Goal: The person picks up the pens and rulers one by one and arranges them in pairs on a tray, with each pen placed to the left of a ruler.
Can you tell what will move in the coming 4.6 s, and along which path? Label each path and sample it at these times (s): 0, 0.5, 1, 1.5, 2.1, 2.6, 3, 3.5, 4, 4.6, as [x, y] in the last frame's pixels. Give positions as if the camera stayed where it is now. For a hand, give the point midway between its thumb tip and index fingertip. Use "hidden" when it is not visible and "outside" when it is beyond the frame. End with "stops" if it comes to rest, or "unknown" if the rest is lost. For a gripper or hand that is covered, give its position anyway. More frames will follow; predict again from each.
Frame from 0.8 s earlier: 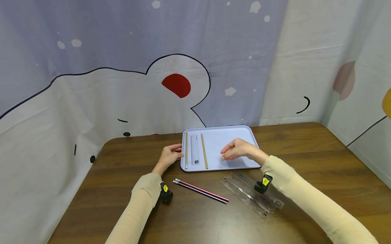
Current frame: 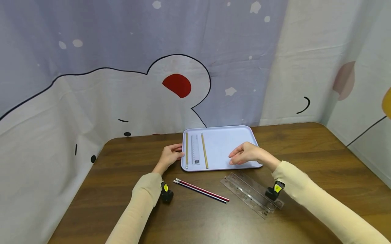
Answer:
right hand: [228, 160] [234, 163] [239, 167] [243, 172] [246, 178] [249, 179] [249, 180] [250, 181] stops

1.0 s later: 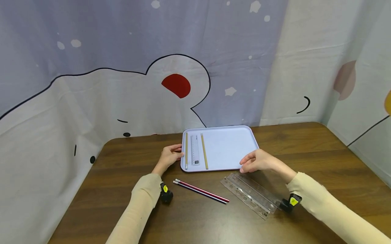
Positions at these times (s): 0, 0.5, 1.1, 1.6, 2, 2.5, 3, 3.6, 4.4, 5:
right hand: [239, 167] [243, 172] [246, 178] [249, 180] [249, 180] [250, 181] [252, 181] [253, 180] stops

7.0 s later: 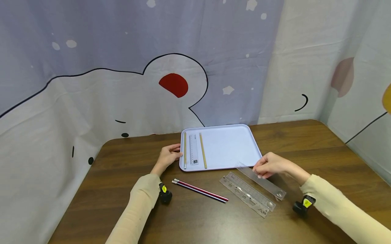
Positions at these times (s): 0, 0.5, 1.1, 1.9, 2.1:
clear plastic ruler: [260, 180] [255, 175] [248, 168] [235, 160] hidden
right hand: [251, 171] [248, 166] [240, 159] [230, 152] unknown

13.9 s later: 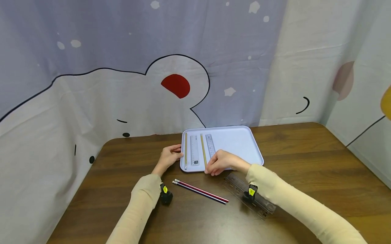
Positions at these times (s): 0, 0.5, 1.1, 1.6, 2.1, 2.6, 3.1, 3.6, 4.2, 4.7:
right hand: [204, 171] [200, 176] [198, 183] [196, 186] stops

